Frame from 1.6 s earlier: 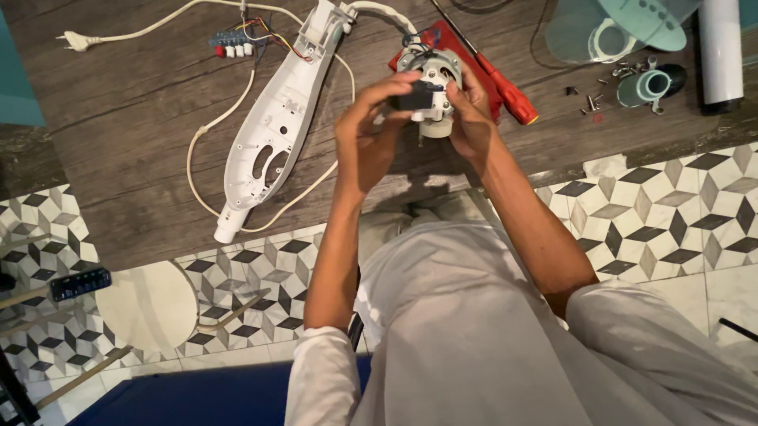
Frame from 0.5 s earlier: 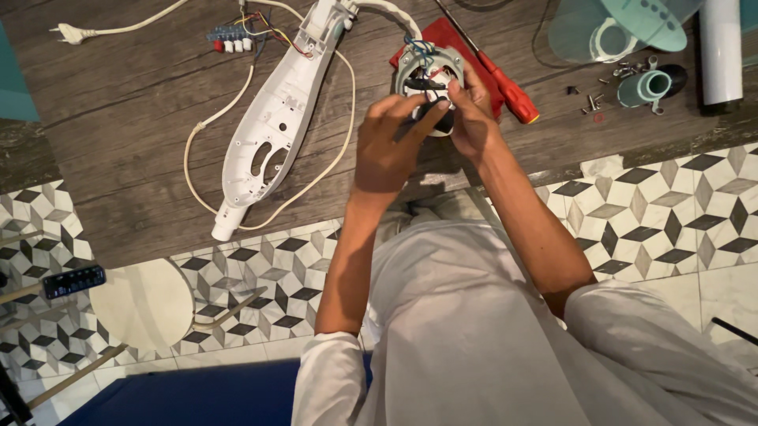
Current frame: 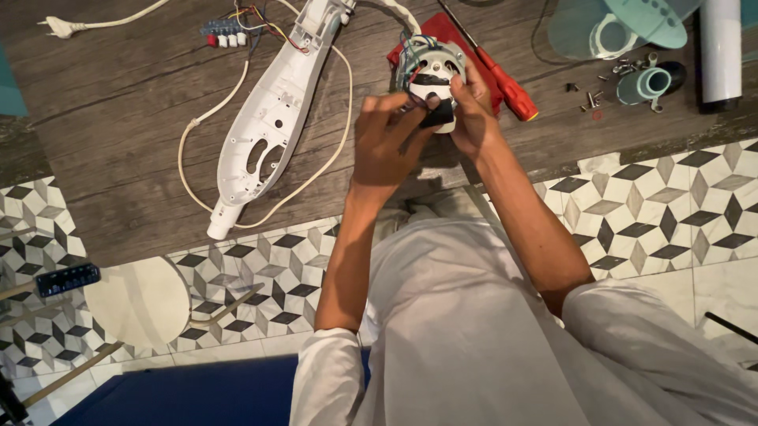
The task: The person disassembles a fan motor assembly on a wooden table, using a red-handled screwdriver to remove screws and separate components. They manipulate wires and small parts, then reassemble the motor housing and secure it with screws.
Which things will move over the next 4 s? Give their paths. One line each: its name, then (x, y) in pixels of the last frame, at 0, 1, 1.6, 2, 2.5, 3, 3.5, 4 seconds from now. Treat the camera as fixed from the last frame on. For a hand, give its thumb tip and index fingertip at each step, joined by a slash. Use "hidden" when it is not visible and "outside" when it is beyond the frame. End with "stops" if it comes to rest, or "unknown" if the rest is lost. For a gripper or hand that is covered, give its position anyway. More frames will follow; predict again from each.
fan motor with black capacitor: (432, 83) (457, 61) (414, 37) (418, 41) (432, 36) (440, 38) (434, 40) (417, 37)
teal plastic threaded collar: (646, 85) (646, 85) (646, 85) (646, 85) (646, 85) (657, 98) (657, 94) (664, 88)
left hand: (432, 129)/(423, 109) (477, 87)/(472, 54) (410, 66)/(391, 33) (404, 61)/(385, 37) (420, 62)/(401, 31) (433, 60)/(417, 29) (423, 59)/(404, 34) (399, 50)/(383, 17)
right hand: (457, 79)/(448, 48) (482, 51)/(458, 38) (445, 54)/(443, 36) (594, 128)/(598, 122) (576, 126)/(589, 121) (592, 99)/(610, 99) (604, 99)/(616, 94) (619, 81)/(641, 81)

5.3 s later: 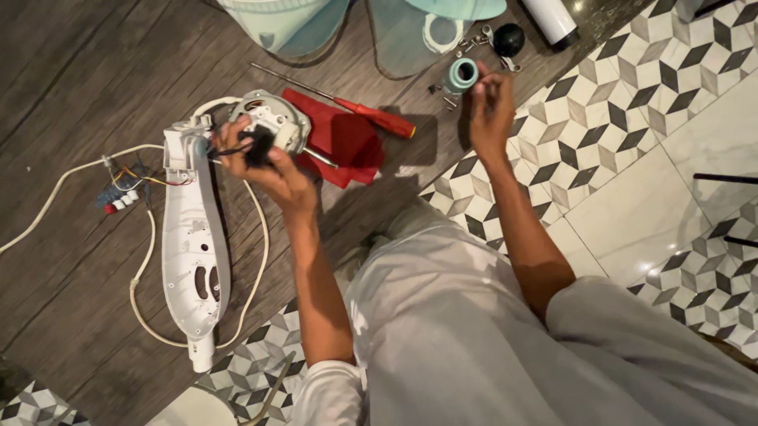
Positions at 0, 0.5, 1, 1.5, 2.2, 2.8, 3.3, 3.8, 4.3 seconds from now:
fan motor with black capacitor: (270, 128) (257, 125) (257, 121) (257, 121) (250, 134) (255, 129) (257, 126) (257, 123) (260, 129)
small silver screw: hidden hidden hidden (479, 72) (418, 122) (486, 100) hidden hidden hidden
left hand: (276, 147)/(244, 136) (250, 143)/(215, 133) (250, 143)/(219, 130) (252, 143)/(223, 133) (249, 156)/(221, 146) (246, 154)/(215, 137) (247, 150)/(216, 136) (250, 150)/(217, 134) (256, 155)/(231, 145)
right hand: (479, 84)/(483, 83) (481, 57)/(484, 48) (482, 42)/(490, 32) (475, 79)/(483, 71) (419, 127)/(437, 118) (485, 106)/(490, 99) (480, 80)/(488, 72) (493, 39)/(498, 32) (489, 50)/(492, 47)

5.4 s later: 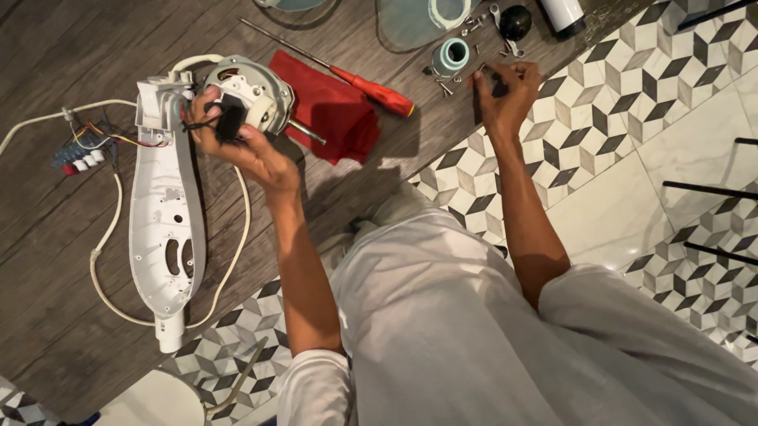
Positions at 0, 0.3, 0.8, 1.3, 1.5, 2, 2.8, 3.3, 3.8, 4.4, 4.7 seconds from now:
fan motor with black capacitor: (251, 99) (249, 98) (230, 123) (215, 137) (217, 138) (212, 135) (204, 140) (202, 143) (242, 133) (223, 142) (223, 141)
small silver screw: (481, 69) (481, 67) (328, 97) (195, 142) (191, 145) (189, 139) (179, 145) hidden hidden hidden hidden
left hand: (246, 124)/(216, 107) (252, 123)/(220, 107) (238, 146)/(223, 133) (235, 164)/(221, 150) (238, 162)/(227, 140) (235, 160)/(214, 137) (215, 162)/(192, 131) (218, 163)/(199, 139) (257, 144)/(236, 133) (244, 159)/(205, 140) (242, 158)/(206, 139)
right hand: (477, 75)/(491, 66) (485, 69)/(492, 67) (346, 103)/(345, 86) (207, 139)/(190, 138) (210, 133)/(186, 140) (220, 117)/(190, 139) (214, 136)/(185, 145) (209, 146)/(177, 159) (225, 141)/(202, 145) (225, 147)/(207, 145) (227, 119)/(215, 111)

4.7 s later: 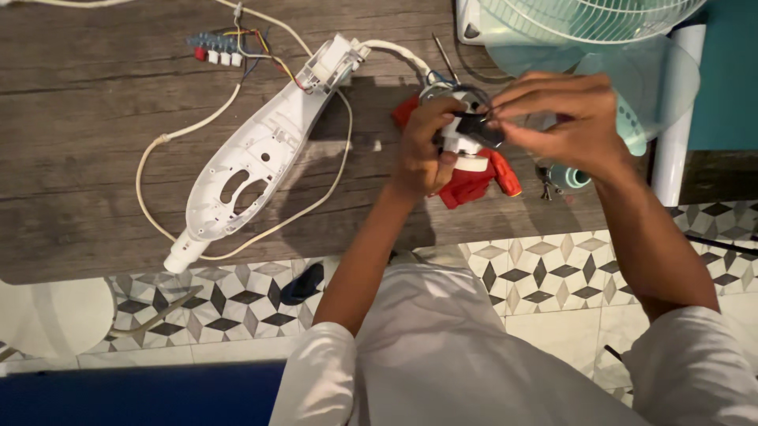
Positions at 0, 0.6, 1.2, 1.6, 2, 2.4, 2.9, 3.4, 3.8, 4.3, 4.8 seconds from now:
left hand: (458, 150)/(449, 115) (463, 130)/(463, 104) (460, 139)/(456, 116) (462, 137)/(458, 116) (483, 151)/(465, 124) (486, 155)/(468, 126) (490, 155)/(473, 127) (484, 156)/(469, 128) (478, 154)/(466, 126) (477, 153)/(464, 123) (479, 147)/(461, 120)
right hand: (499, 120)/(501, 109) (499, 121)/(504, 116) (495, 127)/(494, 121) (496, 129)/(499, 124) (499, 130)/(494, 123) (506, 131)/(499, 122) (505, 130)/(494, 113) (503, 129)/(489, 117) (497, 127)/(482, 116) stops

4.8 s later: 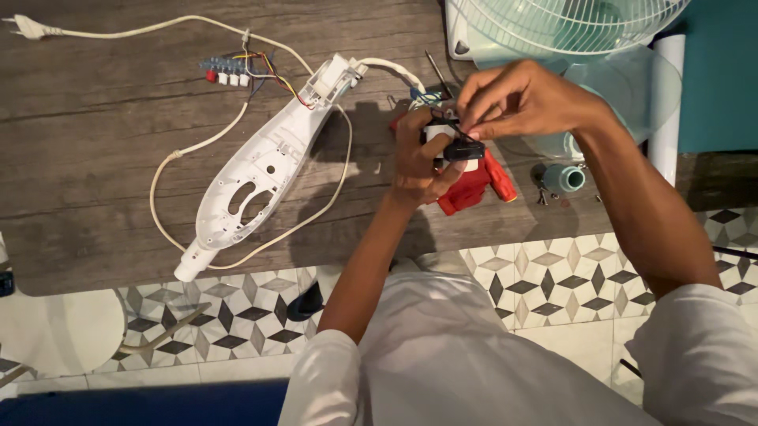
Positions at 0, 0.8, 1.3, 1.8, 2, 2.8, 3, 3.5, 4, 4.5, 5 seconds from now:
fan motor with black capacitor: (445, 134) (457, 134) (459, 132) (462, 131) (464, 134) (463, 130) (461, 127) (463, 123) (462, 109) (458, 104) (456, 91)
red-handled screwdriver: (490, 166) (490, 166) (495, 158) outside outside outside outside outside hidden hidden hidden
left hand: (468, 157)/(449, 132) (468, 158)/(453, 134) (469, 156)/(456, 133) (475, 152)/(466, 123) (478, 154)/(474, 124) (478, 147)/(474, 118) (478, 145)/(475, 115) (480, 141)/(475, 111) (476, 117)/(466, 86) (472, 112)/(463, 79) (467, 86)/(455, 54)
right hand: (475, 137)/(465, 130) (495, 105)/(492, 95) (502, 190)/(516, 169) outside outside outside outside outside (751, 72)/outside unknown

